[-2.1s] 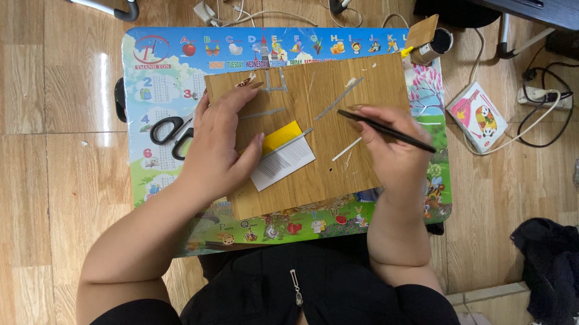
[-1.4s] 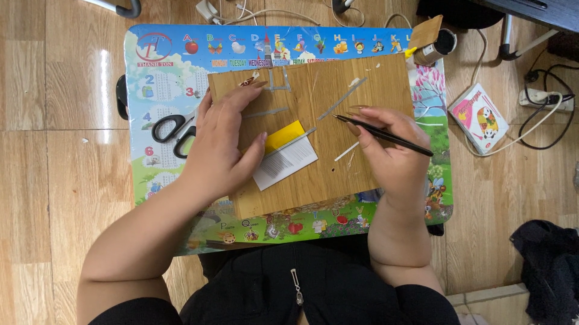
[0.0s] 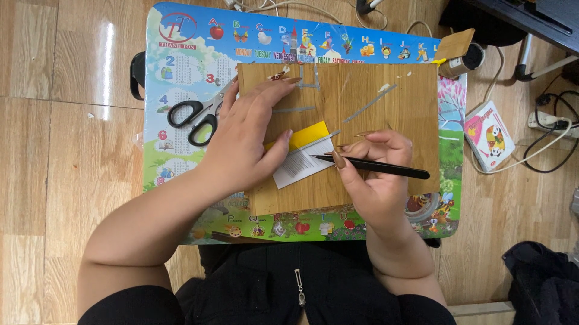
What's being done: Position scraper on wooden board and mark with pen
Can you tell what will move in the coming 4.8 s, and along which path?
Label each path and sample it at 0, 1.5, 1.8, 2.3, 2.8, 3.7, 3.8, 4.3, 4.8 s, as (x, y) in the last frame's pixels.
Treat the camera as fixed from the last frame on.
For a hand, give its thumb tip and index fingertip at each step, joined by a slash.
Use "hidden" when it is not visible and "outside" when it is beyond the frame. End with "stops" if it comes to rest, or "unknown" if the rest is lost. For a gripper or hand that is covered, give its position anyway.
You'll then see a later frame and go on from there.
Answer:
black pen-like tweezers: (373, 166) (370, 158) (370, 157) (370, 158) (369, 158) (373, 158) (373, 158) (359, 158) (359, 158)
left hand: (285, 134)/(291, 89) (292, 124)/(314, 73) (292, 125)/(316, 76) (299, 137)/(320, 80) (302, 137)/(321, 80) (305, 136)/(322, 78) (304, 135)/(322, 77) (299, 136)/(322, 78) (300, 137)/(322, 78)
right hand: (338, 157)/(369, 140) (336, 150)/(363, 132) (338, 151)/(365, 133) (339, 152)/(365, 134) (337, 150)/(364, 133) (338, 151)/(370, 132) (337, 150)/(368, 131) (333, 154)/(349, 137) (332, 155)/(349, 138)

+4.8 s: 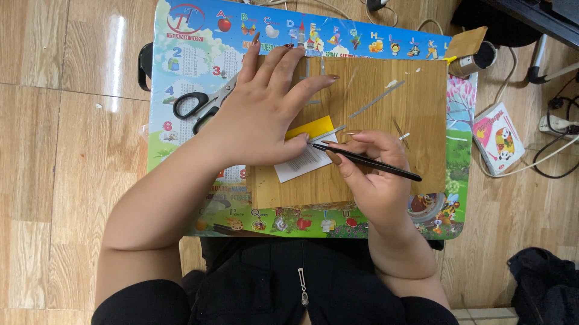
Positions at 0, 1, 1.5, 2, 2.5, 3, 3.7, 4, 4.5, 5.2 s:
black pen-like tweezers: (365, 161) (366, 162) (367, 162) (382, 170) (480, 190) (457, 152) (439, 156) (442, 157) (430, 163) (434, 162)
left hand: (306, 137)/(331, 78) (307, 137)/(331, 79) (306, 137)/(331, 79) (307, 141)/(330, 80) (312, 122)/(313, 71) (281, 103)/(293, 60) (238, 92)/(266, 72) (237, 93)/(266, 72) (245, 93)/(270, 73) (242, 93)/(268, 73)
right hand: (338, 156)/(356, 140) (337, 156)/(358, 139) (338, 157)/(358, 140) (349, 159)/(381, 146) (439, 176)/(494, 165) (425, 136)/(463, 120) (409, 141)/(445, 124) (412, 141)/(447, 125) (397, 147)/(431, 130) (403, 145)/(440, 125)

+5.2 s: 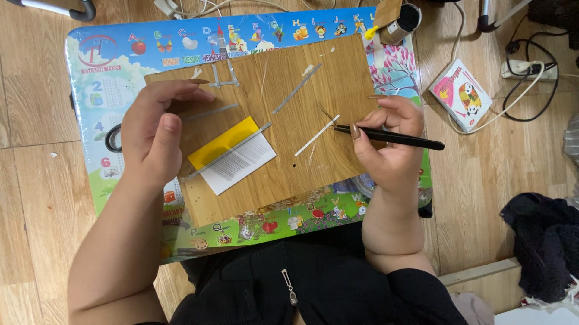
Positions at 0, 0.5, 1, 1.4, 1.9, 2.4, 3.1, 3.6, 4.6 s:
black pen-like tweezers: (388, 137) (383, 141) (382, 132) (376, 133) (384, 139) (390, 137) (375, 155) (379, 141) (394, 141)
left hand: (165, 116)/(195, 88) (170, 117)/(196, 87) (179, 114)/(199, 79) (192, 113)/(208, 75) (191, 116)/(207, 78) (192, 115)/(206, 78) stops
right hand: (356, 127)/(385, 100) (351, 131)/(379, 105) (355, 121)/(380, 90) (353, 122)/(372, 93) (357, 128)/(380, 105) (358, 130)/(384, 101) (348, 142)/(371, 116) (349, 133)/(375, 107) (361, 132)/(390, 111)

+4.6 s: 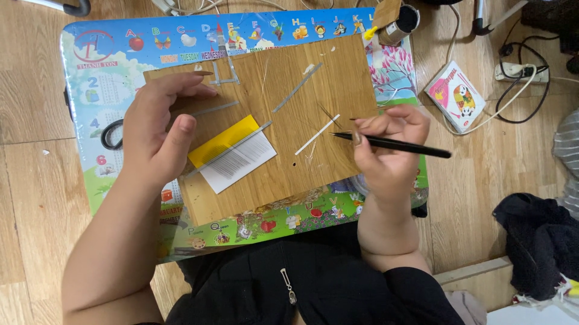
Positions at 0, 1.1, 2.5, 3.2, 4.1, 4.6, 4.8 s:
black pen-like tweezers: (392, 144) (373, 147) (376, 146) stops
right hand: (359, 135)/(388, 115) (342, 140)/(369, 117) (345, 141)/(372, 118) stops

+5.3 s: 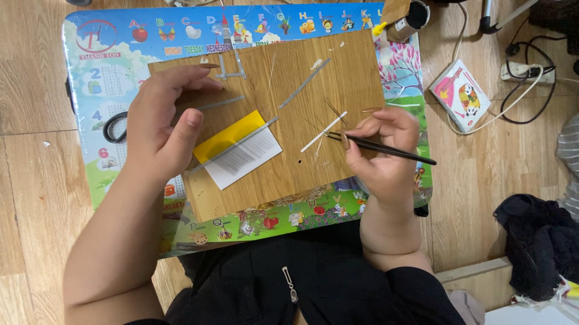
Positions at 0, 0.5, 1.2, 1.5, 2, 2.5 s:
black pen-like tweezers: (381, 148) (383, 148) (346, 181) (351, 180) (363, 149) (346, 139)
right hand: (348, 140)/(378, 117) (350, 139)/(380, 120) (312, 179)/(331, 159) (319, 177)/(337, 158) (331, 140)/(356, 125) (322, 129)/(342, 111)

